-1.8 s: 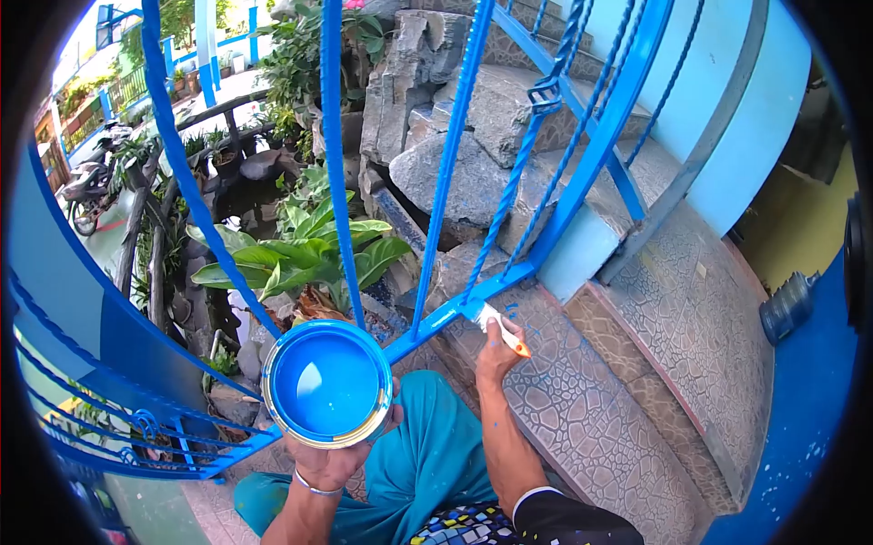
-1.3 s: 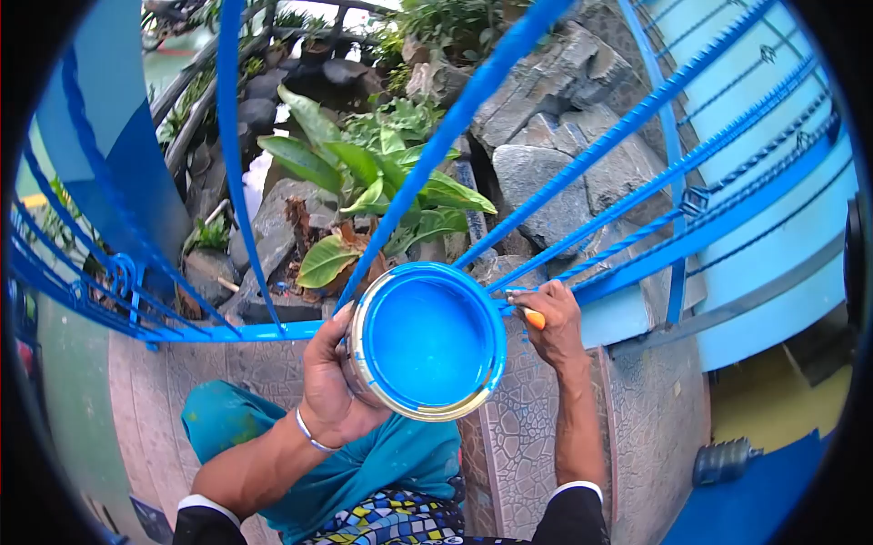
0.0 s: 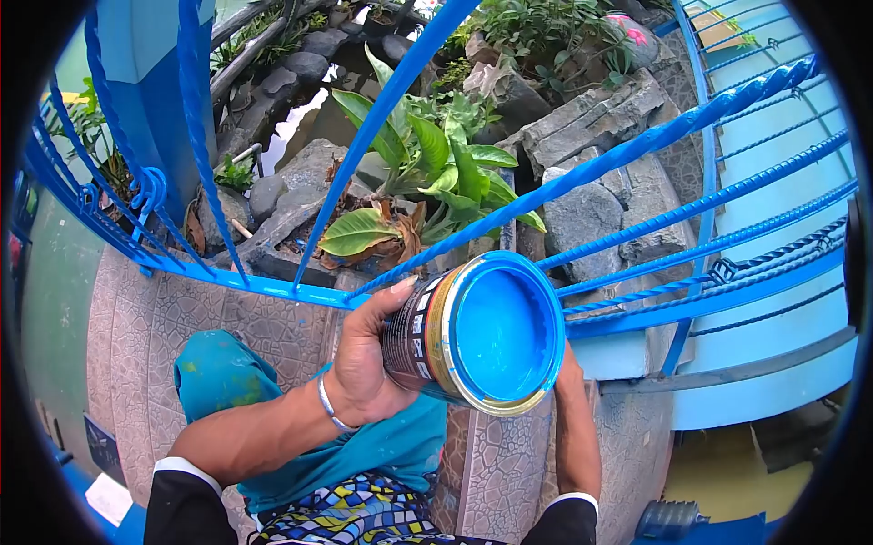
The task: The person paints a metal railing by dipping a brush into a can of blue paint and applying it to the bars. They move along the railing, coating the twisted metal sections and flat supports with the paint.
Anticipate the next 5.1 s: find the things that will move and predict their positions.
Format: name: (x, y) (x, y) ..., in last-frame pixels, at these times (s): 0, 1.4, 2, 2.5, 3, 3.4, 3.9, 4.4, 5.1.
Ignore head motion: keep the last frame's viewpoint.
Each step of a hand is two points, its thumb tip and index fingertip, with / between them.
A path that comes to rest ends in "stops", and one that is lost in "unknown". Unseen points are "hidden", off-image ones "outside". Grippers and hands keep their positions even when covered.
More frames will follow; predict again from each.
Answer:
open can of blue paint: (472, 334) (481, 341) (482, 340) (442, 333) (476, 372) (480, 407) (432, 395) (457, 407) (459, 400)
paintbrush with orange-tipped handle: hidden hidden (557, 363) (578, 378) (538, 360) (563, 359) (592, 350) (692, 328) (689, 328)
left hand: (405, 282)/(451, 283) (413, 287)/(462, 296) (412, 287)/(464, 291) (417, 300)/(477, 322) (481, 360)/(504, 351) (486, 395)/(504, 370) (442, 394)/(467, 368) (462, 400)/(478, 377) (453, 386)/(488, 382)
right hand: (523, 337)/(523, 326) (509, 336)/(510, 324) (547, 357)/(557, 348) (575, 372)/(578, 368) (544, 357)/(542, 353) (571, 359)/(565, 352) (599, 348)/(593, 341) (693, 341)/(690, 329) (691, 339)/(685, 336)

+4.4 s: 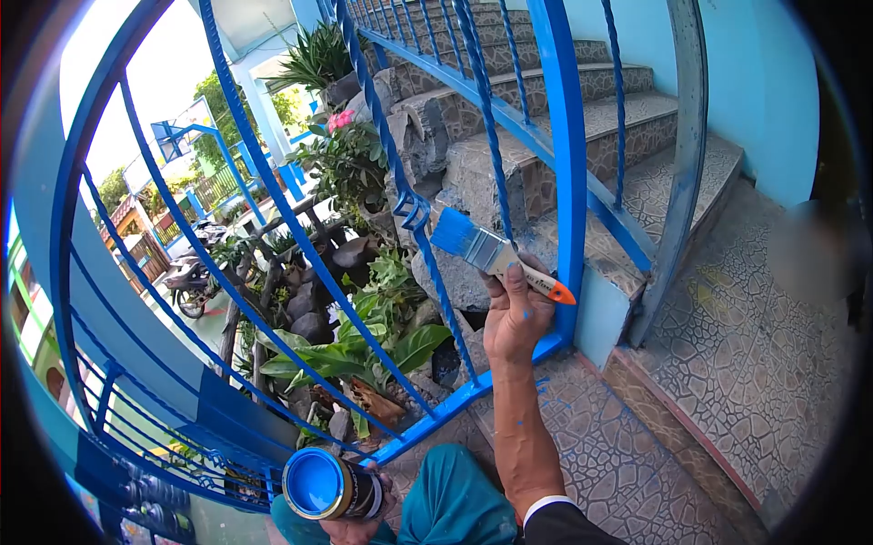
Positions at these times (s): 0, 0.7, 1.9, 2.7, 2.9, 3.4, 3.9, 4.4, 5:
open can of blue paint: (331, 485) (329, 481) (346, 454) (375, 441) (371, 442) (368, 444) (362, 446) stops
paintbrush with orange-tipped handle: (502, 259) (477, 276) (422, 256) (476, 158) (398, 249) (377, 264) (332, 285) (339, 228) (304, 227)
left hand: (330, 480)/(349, 464) (322, 474)/(350, 465) (319, 441)/(358, 433) (334, 427)/(385, 419) (334, 432)/(377, 420) (330, 434)/(374, 422) (325, 436)/(367, 423) (329, 435)/(359, 423) (330, 430)/(356, 420)
right hand: (513, 268)/(517, 255) (488, 282)/(499, 278) (406, 267)/(420, 244) (461, 160)/(480, 145) (395, 251)/(401, 239) (382, 278)/(372, 269) (341, 296)/(320, 284) (336, 248)/(339, 223) (311, 237)/(301, 228)

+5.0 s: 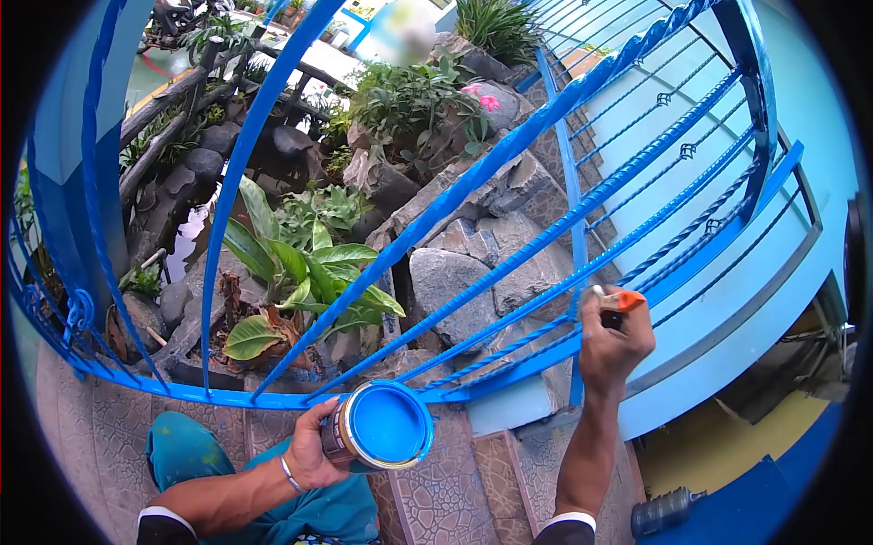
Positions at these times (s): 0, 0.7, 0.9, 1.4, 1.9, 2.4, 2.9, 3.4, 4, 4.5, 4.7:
paintbrush with orange-tipped handle: (611, 300) (615, 314) (636, 324) (580, 363) (554, 373) (544, 343) (524, 341) (517, 347) (557, 363) (599, 356) (596, 334)
right hand: (593, 297)/(605, 294) (610, 310)/(621, 302) (617, 323)/(630, 316) (580, 362)/(595, 364) (548, 372)/(552, 374) (526, 357)/(526, 352) (512, 354)/(515, 352) (510, 355)/(510, 354) (552, 366)/(546, 359) (584, 348)/(599, 342) (584, 333)/(594, 325)

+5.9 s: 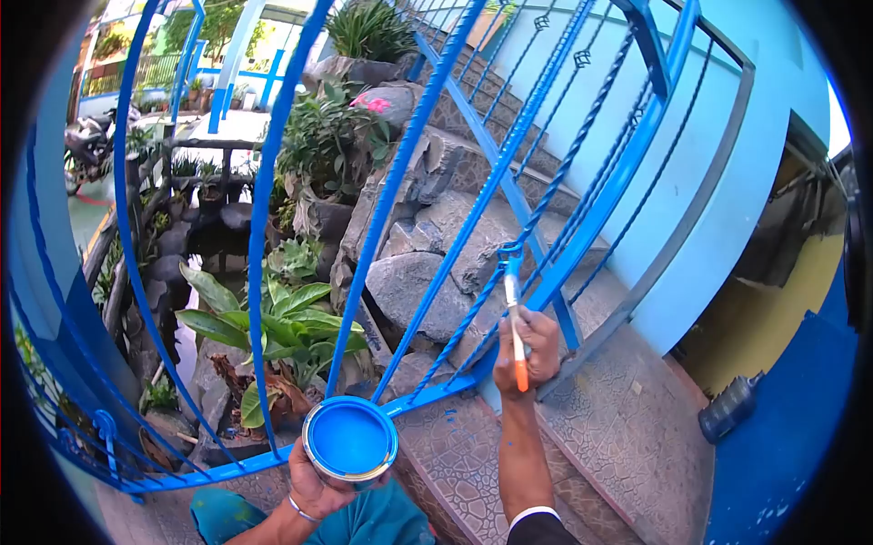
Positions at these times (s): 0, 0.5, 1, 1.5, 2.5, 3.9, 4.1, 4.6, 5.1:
open can of blue paint: (349, 441) (340, 453) (339, 459) (343, 461) (364, 443) (353, 446) stops
paintbrush with orange-tipped handle: (516, 324) (535, 332) (581, 289) (553, 296) (520, 220) (386, 395) (402, 386) (448, 381) (506, 241)
left hand: (301, 424)/(355, 420) (306, 433)/(364, 435) (307, 443)/(362, 442) (301, 446)/(362, 434) (317, 430)/(357, 420) (303, 432)/(336, 425) stops
right hand: (506, 323)/(520, 325) (528, 326)/(543, 328) (563, 290)/(577, 288) (553, 303)/(557, 292) (516, 223)/(517, 211) (368, 414)/(370, 391) (387, 395)/(395, 375) (441, 372)/(453, 356) (507, 245)/(497, 235)

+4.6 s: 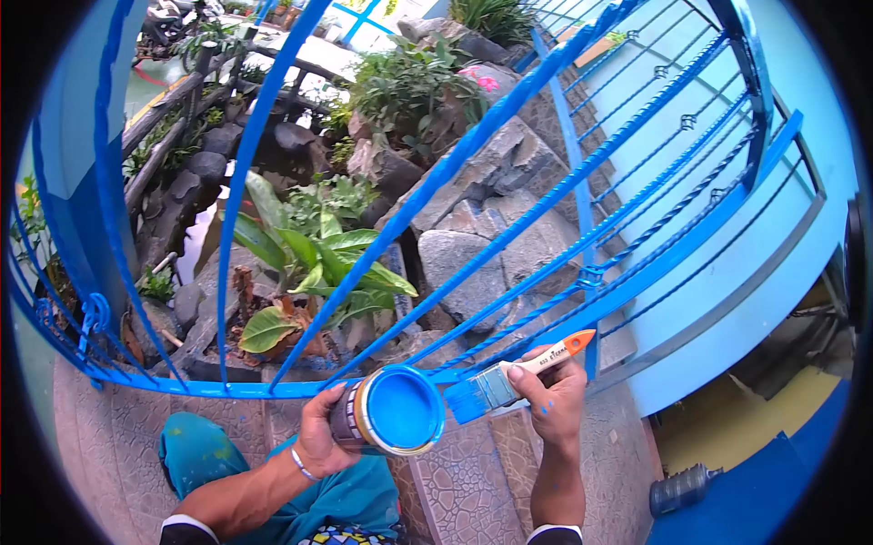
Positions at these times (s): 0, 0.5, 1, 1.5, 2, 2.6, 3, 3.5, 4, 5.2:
paintbrush with orange-tipped handle: (521, 376) (622, 269) (597, 268) (580, 288) (595, 307) (584, 333) (629, 318) (655, 289) (642, 298) (640, 309)
right hand: (520, 366)/(532, 354) (619, 272)/(618, 261) (604, 266)/(596, 260) (584, 287)/(581, 283) (591, 308)/(587, 295) (584, 341)/(582, 328) (621, 318)/(631, 308) (654, 284)/(658, 277) (627, 300)/(635, 290) (628, 306)/(637, 299)

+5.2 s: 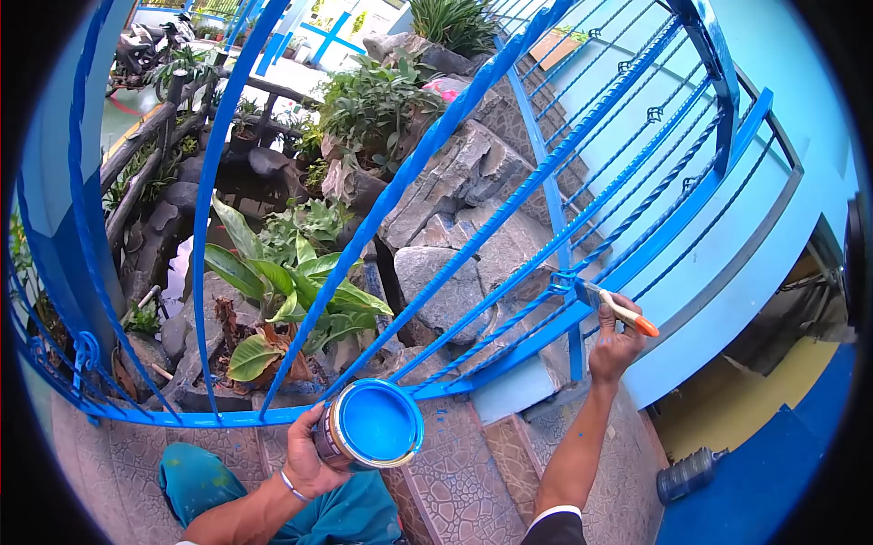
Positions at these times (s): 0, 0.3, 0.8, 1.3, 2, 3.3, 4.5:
open can of blue paint: (370, 425) (368, 425) (369, 426) (368, 426) (370, 446) (387, 464) (534, 451)
paintbrush with orange-tipped handle: (615, 308) (591, 340) (560, 342) (601, 347) (553, 356) (589, 434) (570, 440)
left hand: (318, 402)/(357, 399) (318, 398)/(356, 399) (320, 400)/(353, 403) (312, 405)/(352, 403) (332, 422)/(394, 423) (379, 442)/(402, 430) (501, 420)/(518, 410)
right hand: (602, 306)/(611, 298) (584, 333)/(592, 325) (545, 340)/(553, 334) (585, 344)/(597, 337) (547, 354)/(557, 349) (577, 435)/(584, 431) (553, 442)/(569, 434)

